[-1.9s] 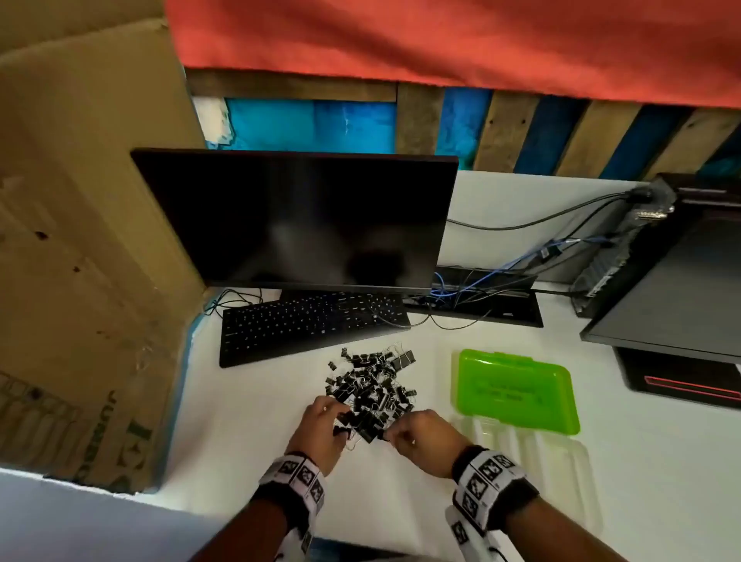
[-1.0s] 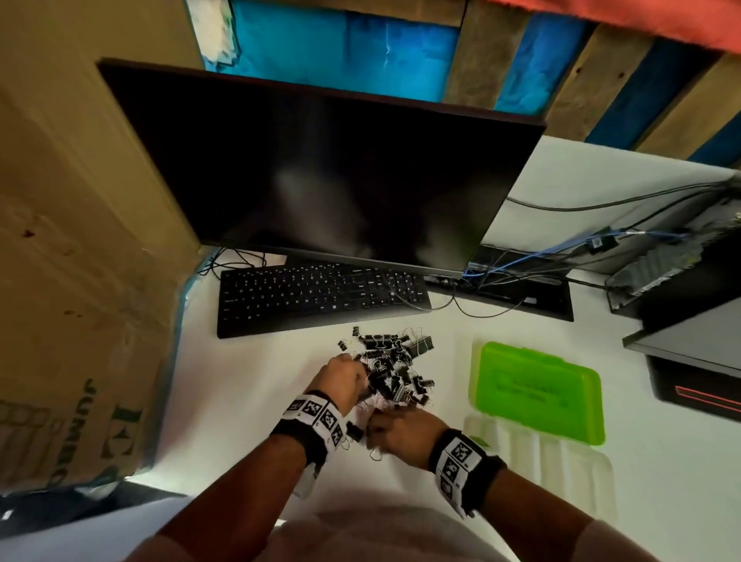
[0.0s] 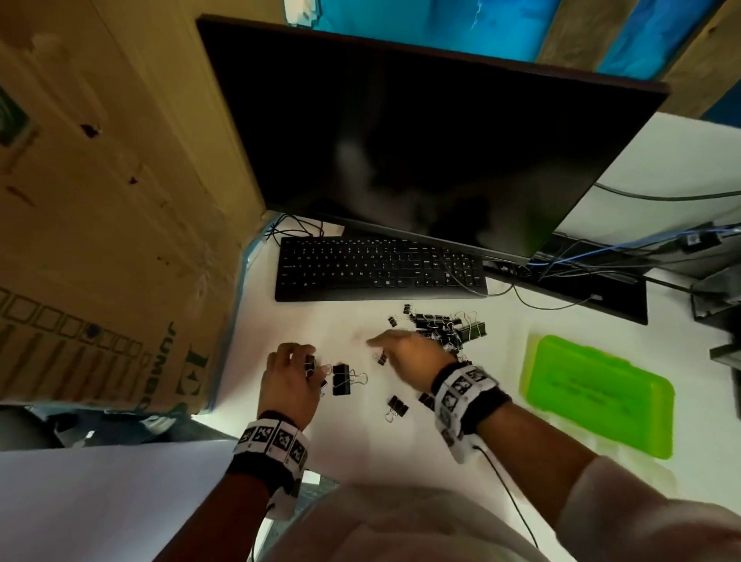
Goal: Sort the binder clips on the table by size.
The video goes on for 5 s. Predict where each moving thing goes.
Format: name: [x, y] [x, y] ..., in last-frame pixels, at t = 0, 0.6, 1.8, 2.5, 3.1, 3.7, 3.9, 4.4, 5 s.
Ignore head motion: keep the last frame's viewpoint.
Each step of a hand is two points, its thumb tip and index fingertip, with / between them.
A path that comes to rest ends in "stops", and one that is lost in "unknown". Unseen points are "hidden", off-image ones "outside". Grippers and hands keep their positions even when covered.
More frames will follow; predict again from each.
extra-large black binder clip: [472, 331] [478, 342] [313, 347] [293, 357] stops
large black binder clip: [335, 374] [316, 381] stops
medium black binder clip: hidden hidden hidden hidden hidden [444, 443] [429, 471] stops
medium black binder clip: hidden hidden hidden hidden hidden hidden hidden [395, 432] [401, 457]
left hand: [325, 369]/[315, 355] [422, 385]/[420, 353] [307, 331]/[309, 323] [351, 358]/[354, 344] [382, 384]/[391, 374] [355, 380]/[365, 363] [393, 394]/[417, 378] [386, 428]/[385, 426] [380, 451]/[386, 410]
right hand: [399, 352]/[367, 341] [485, 329]/[471, 327] [378, 360]/[368, 364] [428, 395]/[410, 367] [455, 392]/[436, 381] [428, 427]/[408, 423] [406, 431]/[389, 425] [459, 418]/[445, 421] [496, 395]/[458, 378]

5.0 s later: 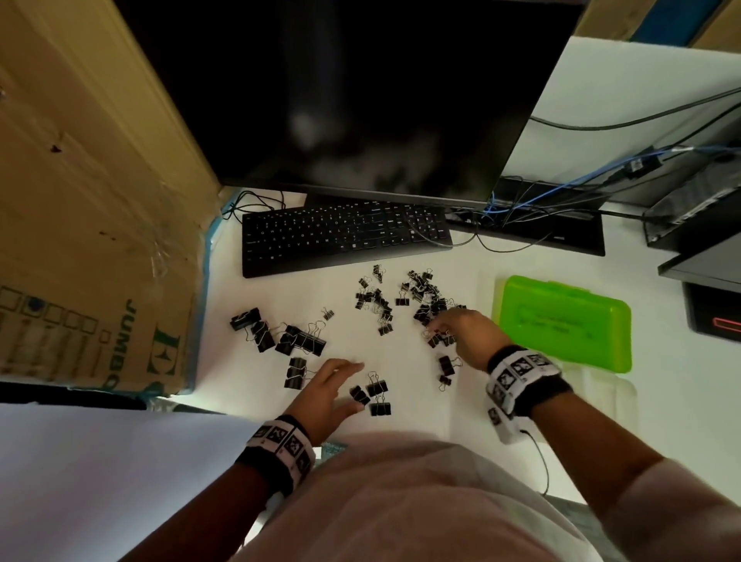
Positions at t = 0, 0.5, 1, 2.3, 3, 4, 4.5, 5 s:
left hand: [362, 403]/[364, 365] [378, 353]/[384, 334] [425, 328]/[434, 315] [369, 381]/[370, 382] [394, 332]/[407, 336] [377, 328]/[368, 298] [413, 307]/[420, 280] [414, 291]/[415, 284]
right hand: [466, 335]/[430, 326] [443, 353]/[421, 351] [476, 333]/[451, 329] [412, 368]/[400, 364] [486, 316]/[467, 302] [401, 362]/[399, 355] [449, 301]/[433, 285] [440, 289]/[419, 265]

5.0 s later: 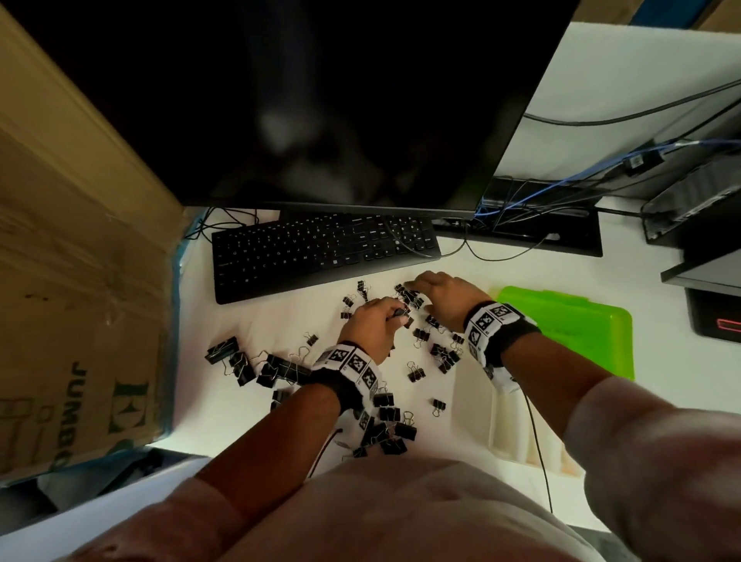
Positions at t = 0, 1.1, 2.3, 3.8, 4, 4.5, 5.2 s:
small black binder clip: [439, 404] [439, 404] [439, 404] [431, 453] stops
left hand: [402, 313]/[403, 304] [379, 394]/[398, 392] [373, 367]/[371, 350] [362, 452]/[377, 433] [379, 434]/[382, 416] [372, 479]/[390, 463] [336, 456]/[356, 451]
right hand: [430, 306]/[407, 280] [437, 301]/[431, 304] [442, 358]/[430, 358] [441, 429]/[425, 428] [444, 415]/[420, 413] [460, 377]/[446, 375] [422, 385]/[409, 382]

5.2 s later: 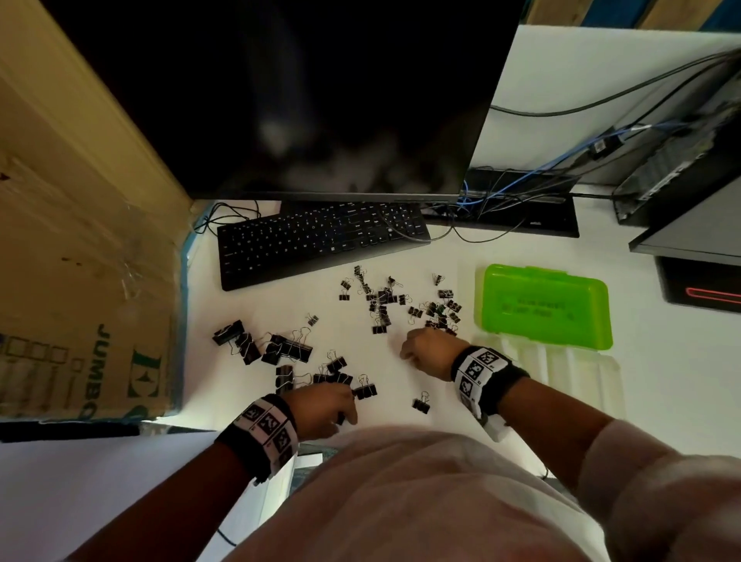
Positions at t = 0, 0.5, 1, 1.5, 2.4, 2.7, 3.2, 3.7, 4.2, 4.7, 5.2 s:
left hand: [338, 422]/[356, 418] [421, 375]/[428, 352] [380, 325]/[387, 316] [382, 301]/[382, 292] [412, 346]/[418, 343] [413, 361]/[428, 368] [377, 330]/[382, 317] [390, 292]/[400, 289] [413, 324]/[422, 327] [423, 345]/[431, 339] [415, 317]/[418, 311]
right hand: [416, 356]/[404, 355] [452, 336]/[445, 328] [429, 359]/[430, 358] [460, 297]/[449, 297] [465, 313]/[444, 318] [464, 331]/[445, 337] [444, 307]/[439, 314] [453, 341]/[445, 336] [453, 323]/[445, 327] [466, 295]/[460, 296] [438, 324]/[451, 321]

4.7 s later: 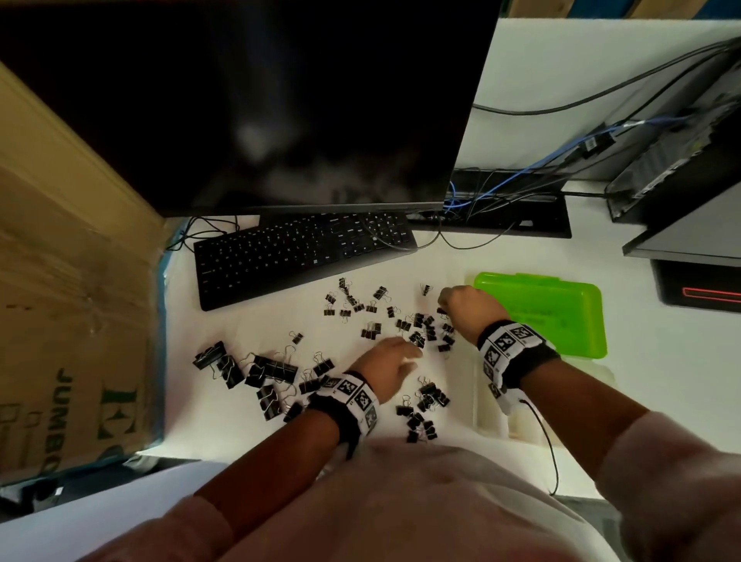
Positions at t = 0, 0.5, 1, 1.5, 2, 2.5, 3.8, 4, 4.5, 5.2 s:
left hand: [411, 362]/[419, 355] [402, 332]/[406, 324] [403, 354]/[409, 356] [423, 386]/[421, 387] [361, 344]/[340, 291] [372, 329]/[368, 333] [362, 334]/[354, 296] [359, 341]/[342, 280] [389, 357]/[382, 285] [397, 351]/[394, 274]
right hand: [454, 307]/[449, 307] [426, 339]/[440, 335] [417, 320]/[412, 319] [445, 375]/[447, 371] [453, 335]/[433, 316] [421, 323]/[410, 307] [410, 301]/[397, 302] [432, 355]/[421, 362] [414, 323]/[403, 325] [432, 312]/[415, 308]

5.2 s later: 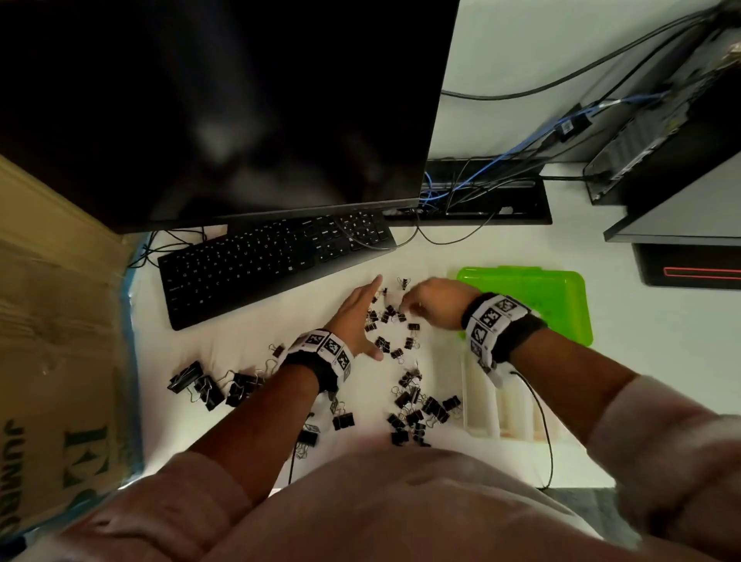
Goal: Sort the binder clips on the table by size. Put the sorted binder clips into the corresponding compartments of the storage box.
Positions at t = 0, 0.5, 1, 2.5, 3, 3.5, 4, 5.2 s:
handful of small black binder clips: hidden [371, 318] [375, 324] [377, 327] [369, 327] [455, 369] [475, 383] [472, 389]
handful of small black binder clips: hidden [397, 312] [396, 314] [396, 327] [457, 344] [481, 401] [477, 421] [477, 421]
left hand: [382, 357]/[374, 276] [378, 353]/[370, 288] [374, 360]/[365, 285] [387, 344]/[379, 316] [375, 338]/[373, 323] [449, 377]/[459, 364] [465, 382]/[482, 375] [455, 383]/[476, 383]
right hand: [415, 314]/[398, 310] [405, 329]/[384, 281] [414, 355]/[392, 289] [401, 327]/[395, 318] [447, 361]/[446, 353] [475, 406]/[475, 394] [518, 400]/[507, 377] [484, 386]/[496, 370]

